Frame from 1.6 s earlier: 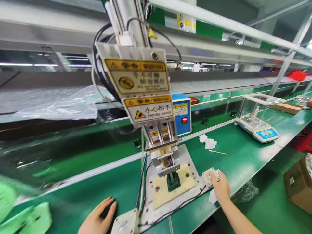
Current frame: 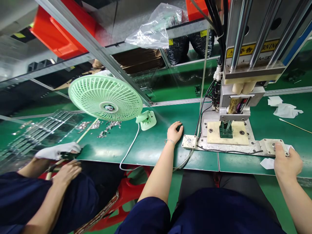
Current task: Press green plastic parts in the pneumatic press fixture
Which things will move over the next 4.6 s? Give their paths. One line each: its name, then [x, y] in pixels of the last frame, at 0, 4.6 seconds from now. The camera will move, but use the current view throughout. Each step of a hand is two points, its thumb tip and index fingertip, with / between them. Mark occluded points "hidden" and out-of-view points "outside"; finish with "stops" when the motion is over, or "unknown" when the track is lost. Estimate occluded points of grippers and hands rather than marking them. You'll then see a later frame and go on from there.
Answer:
left hand: [182, 126]/[182, 124] [219, 146]/[216, 133]

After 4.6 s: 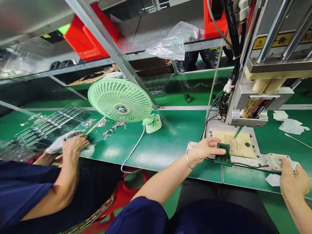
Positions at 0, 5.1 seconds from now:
green plastic part: [223, 154] [232, 140]
white wiping tissue: [294, 166] [288, 161]
right hand: [283, 159]/[286, 168] [282, 154]/[277, 158]

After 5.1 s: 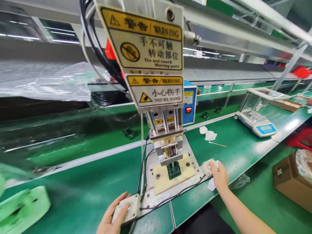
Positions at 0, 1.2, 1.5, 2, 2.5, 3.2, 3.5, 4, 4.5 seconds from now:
green plastic part: [174, 170] [174, 170] [174, 170] [174, 170] [174, 170] [174, 170] [174, 170] [174, 171] [172, 203]
white wiping tissue: [217, 164] [222, 166] [222, 166] [222, 166] [222, 166] [222, 166] [222, 166] [222, 166] [226, 174]
right hand: [212, 162]/[213, 165] [216, 164]/[219, 169] [216, 164]/[219, 169] [216, 164]/[219, 170] [215, 164]/[219, 170] [215, 164]/[219, 170] [216, 165]/[220, 169] [216, 164]/[219, 167] [219, 172]/[223, 165]

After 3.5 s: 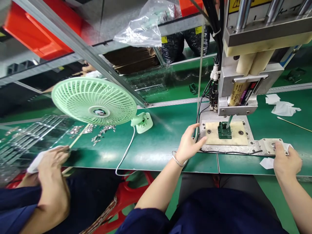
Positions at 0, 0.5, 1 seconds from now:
green plastic part: [225, 131] [225, 131] [224, 155]
white wiping tissue: [287, 148] [287, 148] [297, 161]
left hand: [206, 137]/[200, 124] [230, 136]/[225, 123] [234, 166]/[227, 146]
right hand: [277, 143]/[279, 150] [277, 143]/[279, 148] [285, 154]/[293, 149]

